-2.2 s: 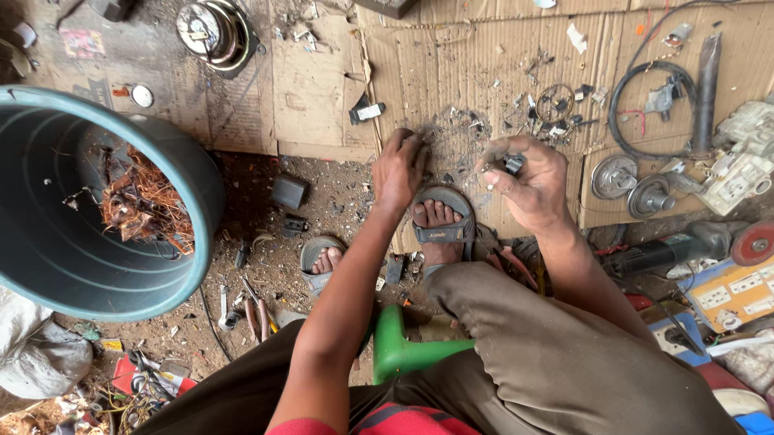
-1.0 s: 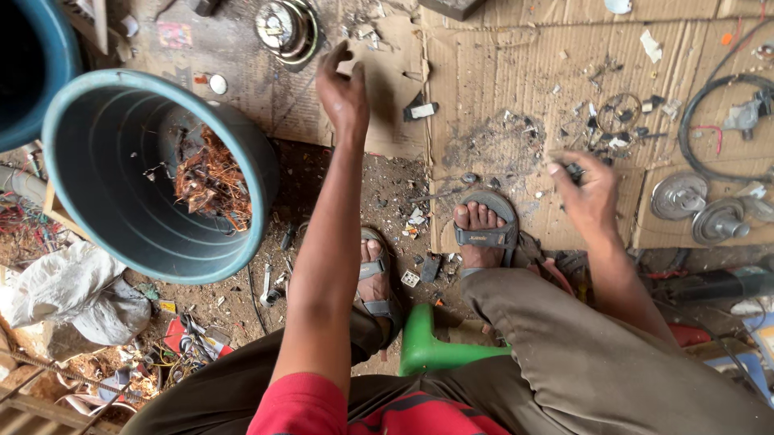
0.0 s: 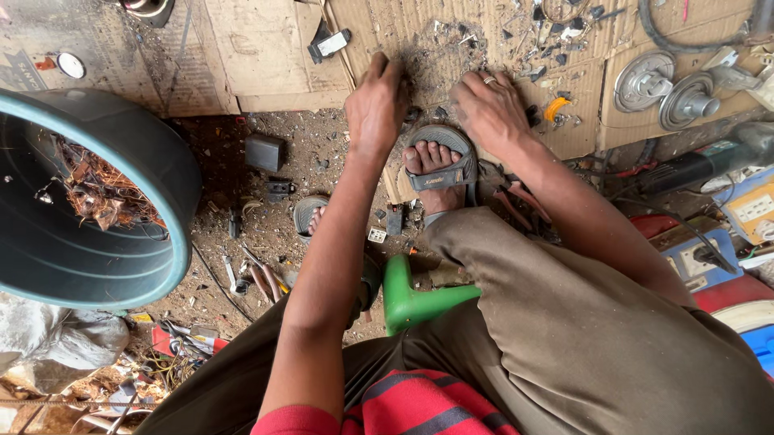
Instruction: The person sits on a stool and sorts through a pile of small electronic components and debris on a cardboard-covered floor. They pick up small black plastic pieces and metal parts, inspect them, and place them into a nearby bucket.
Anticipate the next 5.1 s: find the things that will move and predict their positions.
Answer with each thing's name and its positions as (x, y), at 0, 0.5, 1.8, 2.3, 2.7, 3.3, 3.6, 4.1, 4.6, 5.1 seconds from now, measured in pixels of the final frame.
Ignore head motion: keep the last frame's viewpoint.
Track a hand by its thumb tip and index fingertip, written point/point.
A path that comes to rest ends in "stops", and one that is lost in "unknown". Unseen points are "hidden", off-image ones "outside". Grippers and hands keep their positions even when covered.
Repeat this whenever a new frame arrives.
black plastic pieces: (517, 107) (518, 123) (518, 123) (518, 123) (518, 123) (518, 123) (518, 123) hidden hidden hidden
left hand: (393, 83)/(397, 68) (393, 90)/(402, 70) (420, 94)/(414, 69) (422, 109)/(412, 87) (453, 106)/(455, 98) (438, 99)/(436, 90) (407, 104)/(436, 98) (4, 154)/(37, 124) (357, 117)/(371, 114) (433, 108)/(442, 116)
right hand: (461, 106)/(459, 99) (441, 117)/(446, 102) (484, 46)/(486, 43) (483, 51)/(488, 52) (476, 78)/(476, 78) (496, 39)/(491, 51) (425, 127)/(417, 125) (539, 66)/(551, 46) (501, 61)/(502, 52) (483, 104)/(494, 91)

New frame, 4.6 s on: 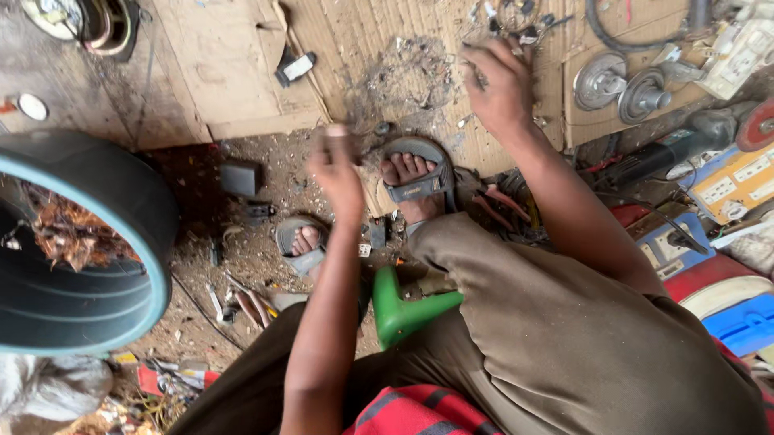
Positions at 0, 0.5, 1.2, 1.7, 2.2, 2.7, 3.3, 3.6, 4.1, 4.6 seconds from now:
small square metal contact: hidden (479, 117) (452, 141) (227, 111) hidden hidden hidden hidden hidden hidden
left hand: (339, 131)/(353, 128) (410, 118)/(420, 124) (451, 153)/(445, 129) (236, 100)/(231, 83) unknown
right hand: (470, 69)/(471, 60) (457, 109)/(465, 96) (461, 147)/(481, 118) (461, 128)/(477, 99) (474, 133)/(483, 104) (432, 123)/(431, 113) (462, 102)/(463, 101) (436, 90)/(439, 88) (440, 99)/(441, 87) (473, 88)/(475, 82)

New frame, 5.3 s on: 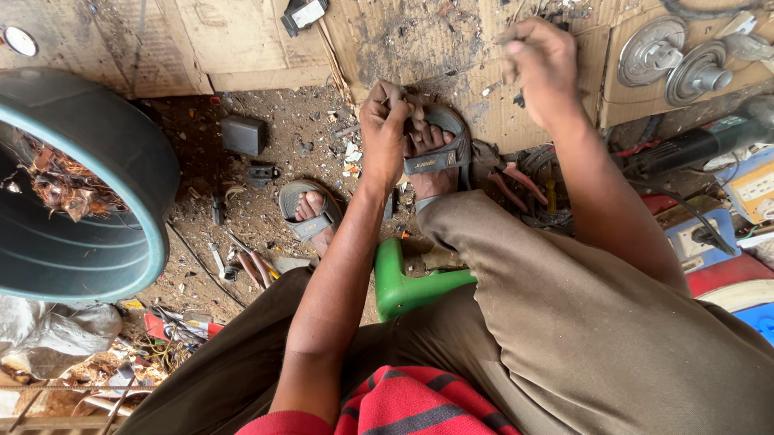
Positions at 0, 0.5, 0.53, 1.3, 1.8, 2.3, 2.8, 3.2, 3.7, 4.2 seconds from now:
handful of small metal parts: (389, 104) (383, 108) (382, 108) (373, 114) (367, 110) (363, 110) (378, 107) (391, 104) stops
left hand: (405, 97)/(405, 109) (392, 103)/(401, 103) (391, 103)/(400, 103) (364, 102)/(379, 101) (347, 104)/(367, 95) (331, 106)/(367, 80) (373, 84)/(402, 75) (365, 76)/(387, 96) (375, 77)/(392, 105) (377, 84)/(404, 96)
right hand: (511, 49)/(504, 45) (480, 39)/(482, 43) (480, 40)/(483, 41) (464, 45)/(466, 43) (433, 92)/(432, 86) (432, 92)/(434, 78) (418, 94)/(410, 91) (427, 108)/(425, 111) (470, 21)/(469, 22) (467, 25)/(469, 30)

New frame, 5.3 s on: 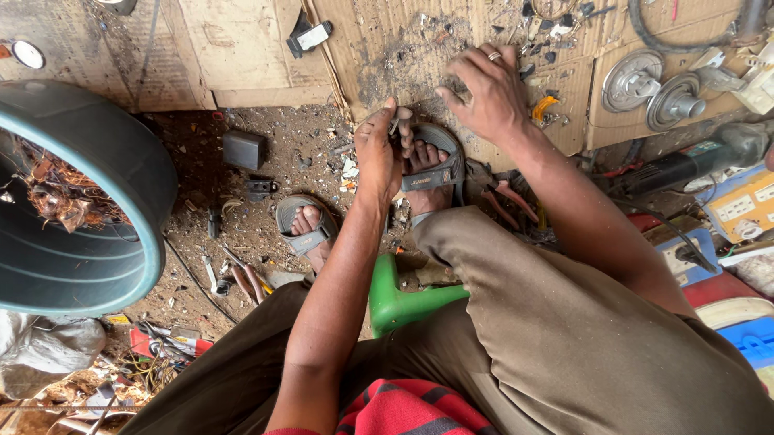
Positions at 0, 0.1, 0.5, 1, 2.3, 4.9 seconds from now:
handful of small metal parts: (394, 124) (396, 124) (394, 123) hidden (417, 110) (381, 105)
left hand: (389, 103)/(405, 116) (389, 103)/(404, 115) (391, 101)/(406, 114) (403, 98)/(417, 112) (441, 102)/(444, 100) (402, 95)/(400, 92)
right hand: (440, 92)/(452, 78) (451, 67)/(465, 69) unknown

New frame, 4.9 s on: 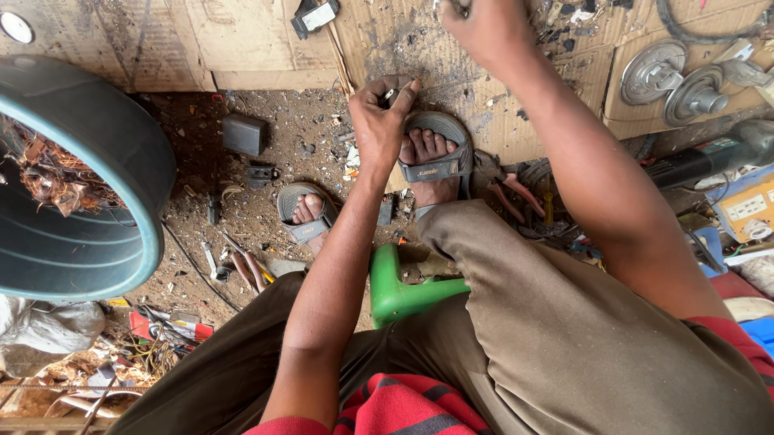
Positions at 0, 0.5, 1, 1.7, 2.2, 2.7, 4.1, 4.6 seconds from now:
handful of small metal parts: (391, 95) (394, 94) (398, 94) (434, 101) (413, 88) (418, 92) (443, 94) (442, 90)
left hand: (413, 86)/(410, 83) (416, 85)/(415, 82) (422, 87)/(420, 83) (459, 88)/(462, 95) (434, 82)/(429, 68) (434, 83)/(436, 83) (410, 70)/(462, 57) (402, 67)/(463, 50)
right hand: (454, 3)/(462, 2) (507, 18)/(511, 20) (482, 38)/(481, 30) (464, 100)/(466, 93) (492, 43)/(495, 41) (496, 48)/(498, 45) (459, 121)/(479, 49) (452, 102)/(461, 91)

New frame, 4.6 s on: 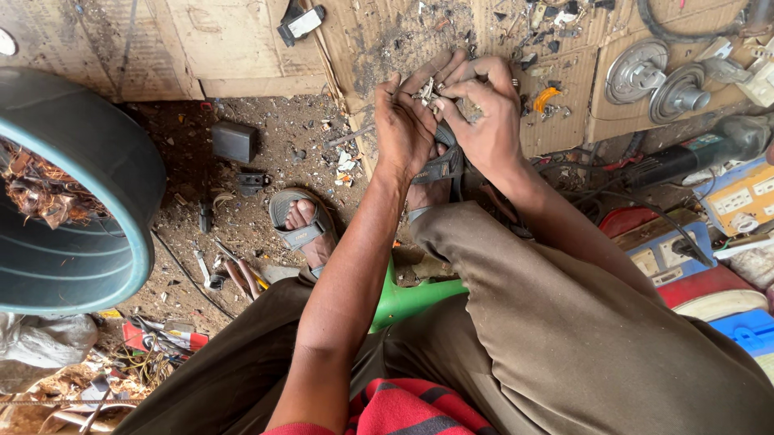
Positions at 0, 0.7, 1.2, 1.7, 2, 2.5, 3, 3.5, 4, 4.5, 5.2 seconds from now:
handful of small metal parts: (429, 94) (430, 99) (429, 100) (428, 102) (428, 102) (434, 110) (441, 111) (437, 107) (439, 114) (427, 134) (395, 125)
left hand: (389, 73)/(449, 54) (392, 76)/(451, 61) (386, 78)/(445, 64) (391, 84)/(444, 70) (387, 79)/(445, 66) (394, 77)/(448, 61) (400, 78)/(449, 66) (397, 78)/(454, 68) (396, 95)/(449, 88) (405, 109)/(445, 117) (386, 107)/(409, 119)
right hand: (439, 106)/(448, 95) (448, 104)/(453, 102) (436, 86)/(436, 74) (427, 111)/(433, 105) (440, 102)/(445, 97) (436, 106)/(436, 95) (444, 106)/(444, 99) (458, 67)/(461, 68) (433, 141)/(433, 138) (460, 67)/(458, 73) (472, 53)/(475, 50)

